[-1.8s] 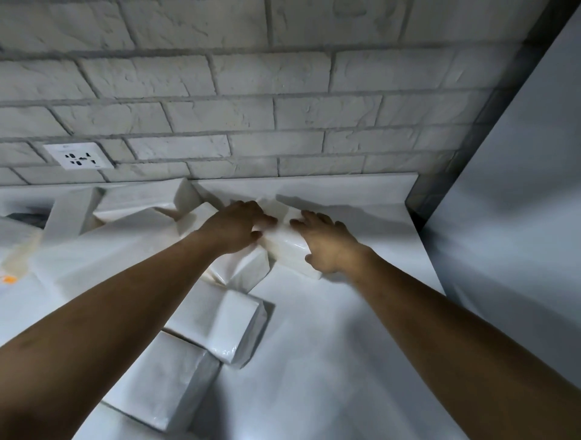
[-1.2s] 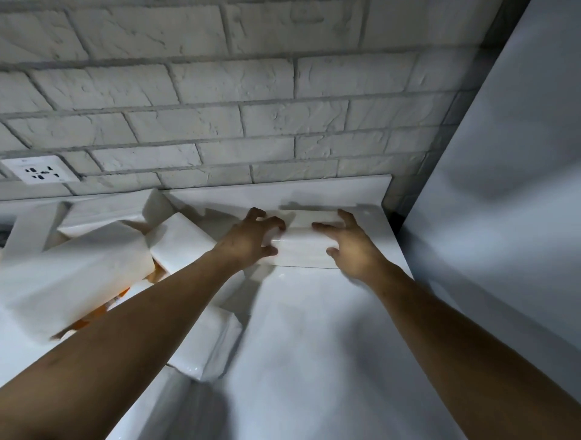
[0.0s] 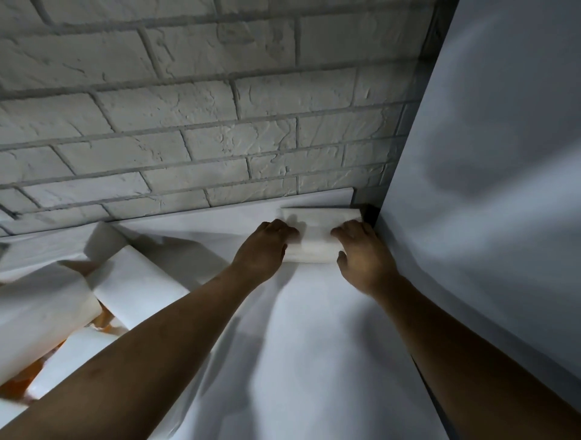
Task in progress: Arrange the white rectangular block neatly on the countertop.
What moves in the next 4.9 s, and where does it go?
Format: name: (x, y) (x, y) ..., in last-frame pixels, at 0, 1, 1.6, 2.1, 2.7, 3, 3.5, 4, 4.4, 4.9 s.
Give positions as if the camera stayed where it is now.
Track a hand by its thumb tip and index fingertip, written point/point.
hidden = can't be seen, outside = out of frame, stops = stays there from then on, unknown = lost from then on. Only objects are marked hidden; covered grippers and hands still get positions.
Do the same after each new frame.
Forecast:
white wrapped tissue block: (318, 234) (341, 245) (346, 242) stops
white wrapped tissue block: (143, 290) (143, 290) (143, 290) (143, 290) (143, 290) (132, 300) (138, 293) (195, 307) (253, 331) (347, 369)
left hand: (279, 244)/(294, 232) (344, 250)/(326, 222) (347, 247)/(330, 220) (299, 231)/(284, 208) (141, 274)/(134, 251) (107, 298)/(103, 275) (117, 306)/(116, 299) (186, 310)/(181, 301) (245, 334)/(241, 308) (332, 367)/(326, 329)
right hand: (345, 258)/(338, 238) (354, 242)/(355, 233) (360, 239)/(361, 230) (336, 226)/(341, 217) (186, 278)/(194, 248) (152, 292)/(160, 262) (157, 301)/(170, 280) (217, 313)/(229, 286) (276, 343)/(271, 310) (366, 372)/(358, 348)

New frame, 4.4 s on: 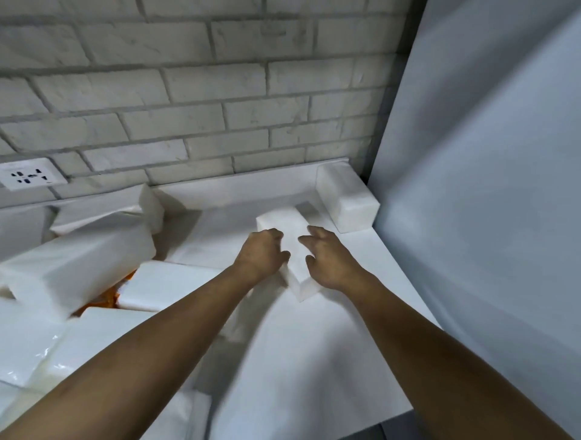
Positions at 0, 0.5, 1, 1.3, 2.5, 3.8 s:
white wrapped tissue block: (292, 249) (361, 265) (388, 260) (388, 254) (385, 246) (386, 247)
left hand: (286, 253)/(279, 239) (353, 268)/(345, 247) (380, 261)/(359, 240) (381, 253)/(365, 236) (374, 244)/(349, 227) (153, 292)/(137, 280)
right hand: (310, 257)/(302, 237) (378, 268)/(370, 257) (406, 259)/(409, 240) (403, 252)/(407, 234) (401, 241)/(404, 227) (211, 293)/(223, 268)

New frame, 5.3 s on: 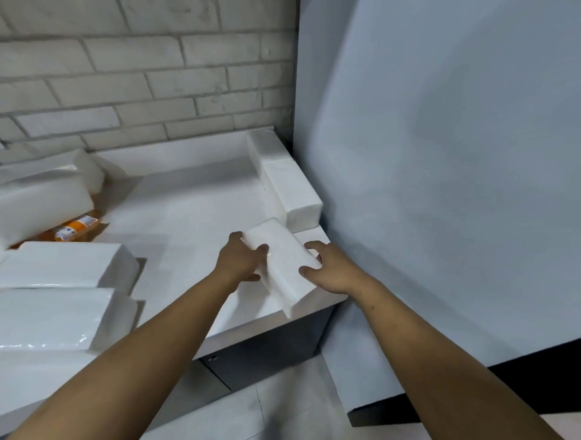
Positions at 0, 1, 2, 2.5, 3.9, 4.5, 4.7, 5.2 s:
white wrapped tissue block: (283, 265) (322, 257) (320, 251) (320, 238) stops
white wrapped tissue block: (41, 205) (41, 205) (41, 205) (41, 205) (44, 211) (105, 196) (135, 199) (198, 209)
left hand: (267, 246)/(241, 232) (311, 239)/(310, 240) (305, 225)/(282, 223) (209, 204)/(189, 198) outside (51, 204)/(36, 176) (85, 200)/(80, 180) (171, 211)/(154, 171)
right hand: (301, 267)/(306, 244) (336, 248)/(339, 239) (337, 231)/(337, 217) (250, 206)/(247, 188) (65, 191)/(67, 168) (118, 169)/(131, 180) (149, 171)/(160, 182) (199, 198)/(218, 193)

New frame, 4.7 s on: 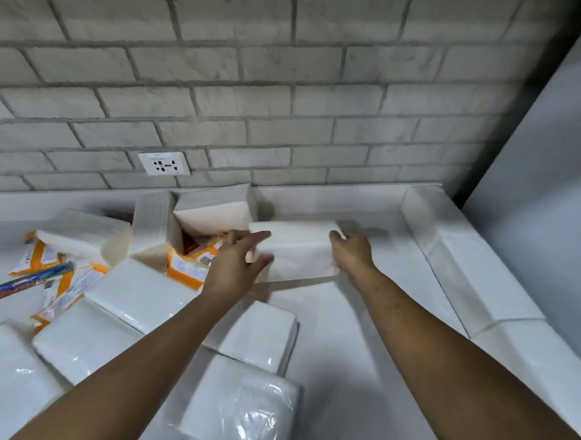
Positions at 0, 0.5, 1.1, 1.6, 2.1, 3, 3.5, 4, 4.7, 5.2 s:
white wrapped tissue block: (295, 249) (357, 274) (382, 264) (394, 241) (403, 228) (406, 225) (404, 218) stops
white wrapped tissue block: (245, 334) (245, 334) (245, 334) (245, 334) (245, 334) (245, 334) (245, 334) (245, 334) (248, 323) (315, 322)
left hand: (270, 256)/(268, 233) (346, 284)/(329, 228) (394, 264)/(367, 248) (403, 239)/(378, 224) (408, 225)/(393, 210) (422, 213)/(380, 209) (369, 217)/(349, 204) (250, 261)/(239, 243) (212, 305)/(208, 285) (304, 321)/(291, 297)
right hand: (331, 232)/(332, 241) (378, 273)/(392, 266) (396, 264)/(385, 248) (441, 225)/(436, 210) (448, 226)/(443, 220) (432, 237)/(445, 214) (394, 224)/(406, 200) (279, 266)/(292, 241) (246, 320)/(263, 301) (317, 310)/(336, 298)

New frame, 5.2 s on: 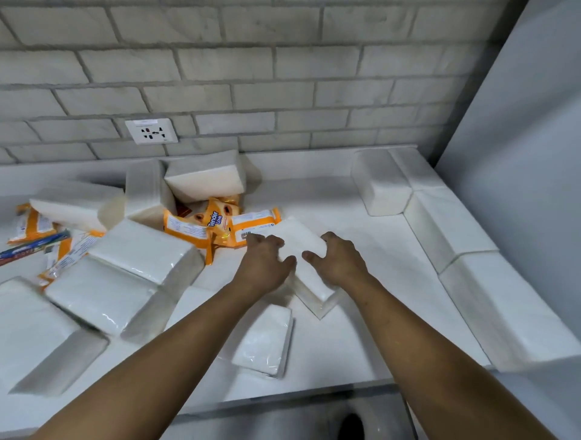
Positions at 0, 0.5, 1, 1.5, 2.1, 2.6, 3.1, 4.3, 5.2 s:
white wrapped tissue block: (303, 263) (362, 261) (399, 245) (408, 238) (414, 234) (412, 233) (409, 228) stops
white wrapped tissue block: (236, 331) (236, 331) (236, 331) (236, 331) (236, 331) (236, 331) (236, 331) (241, 324) (316, 305)
left hand: (293, 260)/(281, 244) (359, 258)/(335, 236) (400, 238)/(372, 218) (405, 230)/(386, 210) (413, 226)/(396, 206) (413, 224)/(394, 205) (409, 216)/(381, 202) (215, 324)/(200, 297) (338, 330)/(301, 290)
right hand: (304, 251)/(322, 243) (360, 246)/(374, 231) (430, 216)/(430, 200) (443, 222)/(442, 204) (449, 219)/(443, 204) (447, 220)/(442, 203) (438, 213)/(435, 196) (257, 337)/(259, 301) (362, 334)/(361, 300)

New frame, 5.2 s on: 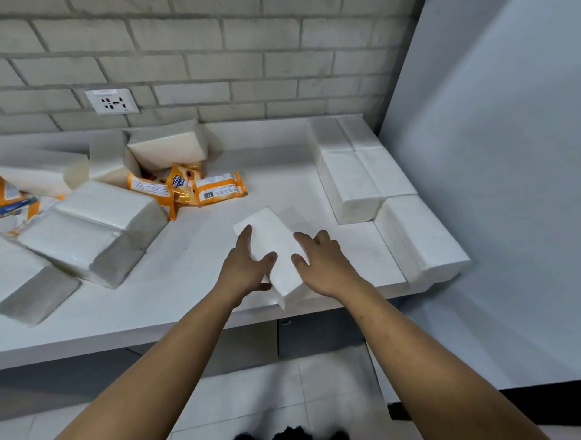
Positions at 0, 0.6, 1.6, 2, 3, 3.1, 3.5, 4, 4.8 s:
white wrapped tissue block: (274, 254) (346, 256) (361, 248) (360, 248) (392, 252) stops
white wrapped tissue block: (113, 211) (113, 211) (113, 211) (113, 211) (113, 211) (113, 211) (127, 209) (132, 211) (201, 161)
left hand: (277, 252)/(249, 226) (365, 244)/(335, 219) (396, 234)/(369, 206) (396, 233)/(363, 205) (191, 186)/(161, 175) (161, 185)/(134, 172) (86, 194)/(60, 187) (89, 194)/(81, 203) (161, 128)/(148, 122)
right hand: (295, 252)/(298, 230) (425, 223)/(425, 207) (424, 226)/(423, 210) (425, 224)/(424, 208) (237, 177)/(239, 160) (207, 178)/(211, 162) (139, 204)/(161, 192) (137, 204)/(157, 200) (223, 148)/(233, 147)

